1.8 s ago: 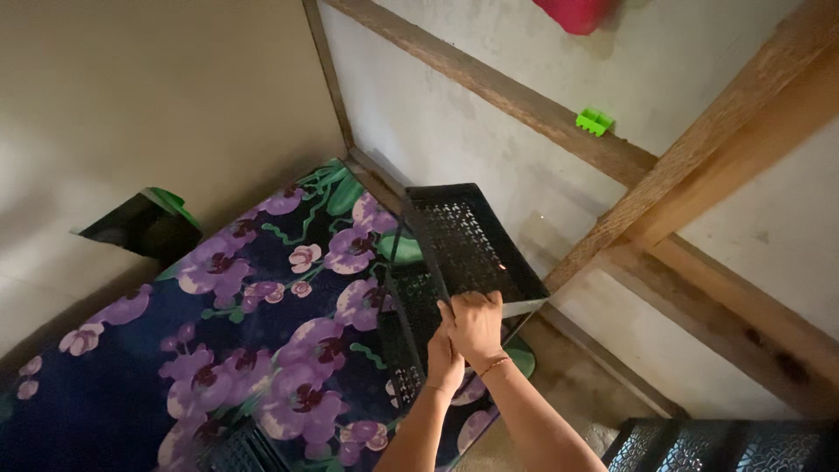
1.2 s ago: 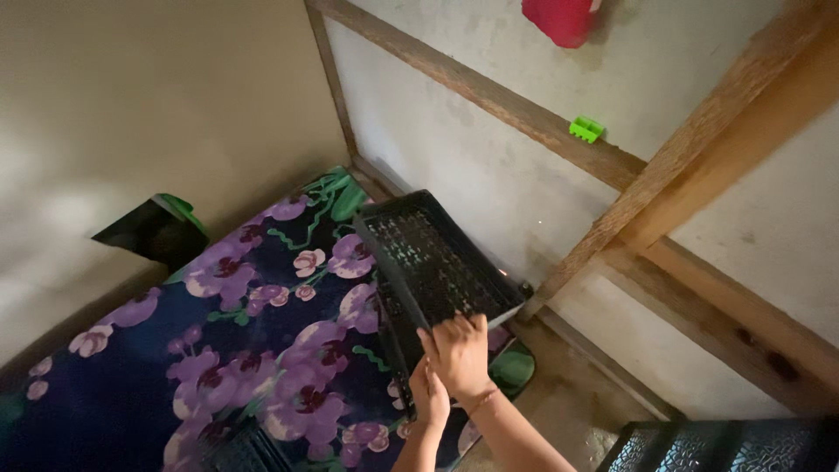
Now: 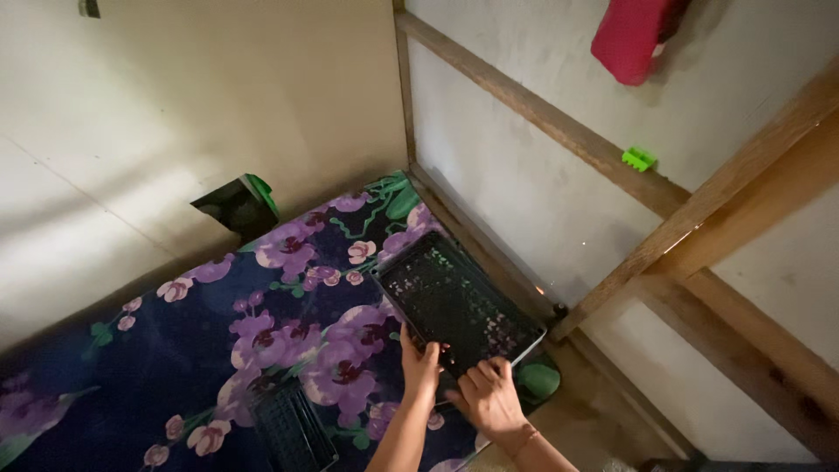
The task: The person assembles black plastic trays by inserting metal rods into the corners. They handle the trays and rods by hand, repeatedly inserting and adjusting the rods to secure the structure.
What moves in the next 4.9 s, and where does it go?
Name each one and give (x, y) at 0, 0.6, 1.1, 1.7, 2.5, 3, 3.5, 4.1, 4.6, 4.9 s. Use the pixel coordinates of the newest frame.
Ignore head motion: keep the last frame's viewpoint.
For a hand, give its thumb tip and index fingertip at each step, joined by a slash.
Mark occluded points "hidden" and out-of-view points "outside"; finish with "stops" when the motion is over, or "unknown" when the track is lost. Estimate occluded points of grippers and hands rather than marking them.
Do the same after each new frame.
black perforated plastic tray: (458, 309) (466, 327) (422, 340) (315, 391) (302, 418) (303, 423) (294, 422) (304, 427) stops
black tray rack with upright rods: (448, 383) (448, 383) (448, 383) (448, 383) (448, 383) (448, 383) (448, 383) (448, 383) (448, 383) (414, 297)
dark metal rod: hidden hidden hidden (453, 398) (453, 398) (453, 398) (453, 398) (453, 398) (437, 402) (452, 378)
left hand: (435, 341)/(407, 319) (433, 357)/(416, 330) (397, 408)/(378, 374) (289, 455)/(272, 437) (292, 470)/(281, 461) (305, 470)/(281, 466) (312, 452)/(283, 448) (398, 411)/(378, 386) (444, 417)/(430, 387) (452, 396)/(428, 367)
right hand: (454, 392)/(465, 379) (526, 351)/(527, 327) (479, 364)/(479, 336) (367, 405)/(368, 386) (339, 421)/(337, 408) (340, 433)/(338, 410) (335, 430)/(336, 399) (404, 420)/(405, 408) (426, 402)/(433, 401) (435, 382)/(438, 385)

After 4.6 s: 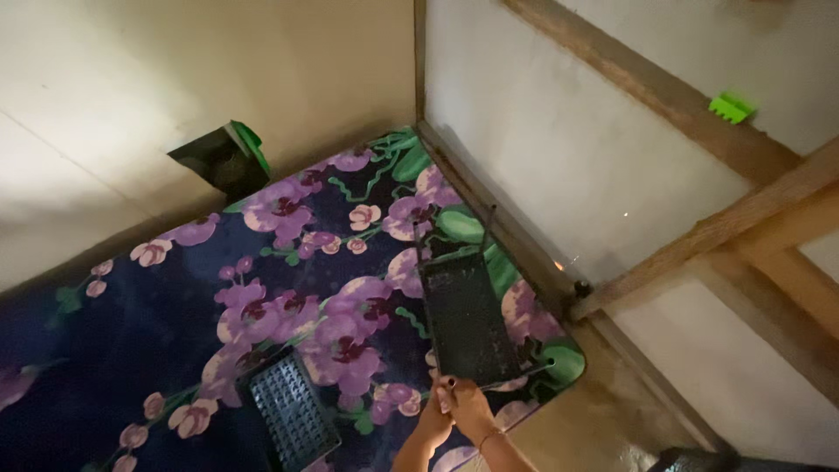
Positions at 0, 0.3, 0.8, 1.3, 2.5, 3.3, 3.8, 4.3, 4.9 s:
black tray rack with upright rods: (468, 319) (473, 311) (497, 297) (532, 292) (558, 280) (518, 292) (480, 303) (475, 322) (483, 323)
dark metal rod: (448, 385) (469, 360) (485, 299) (516, 274) (526, 304) (549, 287) (491, 296) (473, 307) (445, 316)
left hand: (458, 404)/(441, 368) (469, 381)/(440, 346) (468, 339)/(479, 331) (502, 336)/(509, 332) (534, 347)/(528, 319) (503, 371)/(493, 339) (471, 365)/(441, 335) (453, 382)/(439, 349) (441, 360)/(439, 347)
right hand: (438, 387)/(445, 386) (451, 366)/(453, 368) (479, 333)/(474, 327) (506, 317)/(489, 323) (546, 332)/(522, 343) (551, 312)/(536, 343) (483, 329)/(477, 323) (471, 347)/(466, 339) (451, 360)/(448, 348)

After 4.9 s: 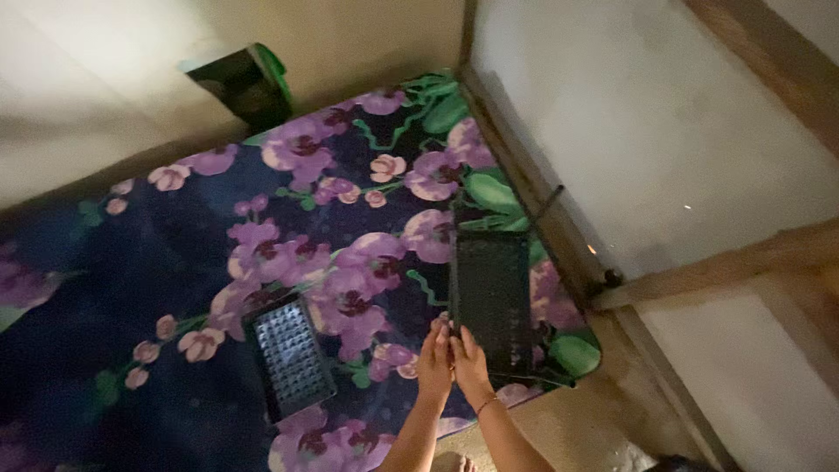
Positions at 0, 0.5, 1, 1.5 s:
dark metal rod: (454, 288) (350, 315) (309, 336) (313, 337)
left hand: (442, 335)/(443, 321) (353, 365)/(355, 348) (309, 382)/(316, 374) (310, 392)/(316, 383)
right hand: (454, 335)/(452, 323) (363, 366)/(360, 356) (309, 374)/(312, 367) (320, 369)/(323, 362)

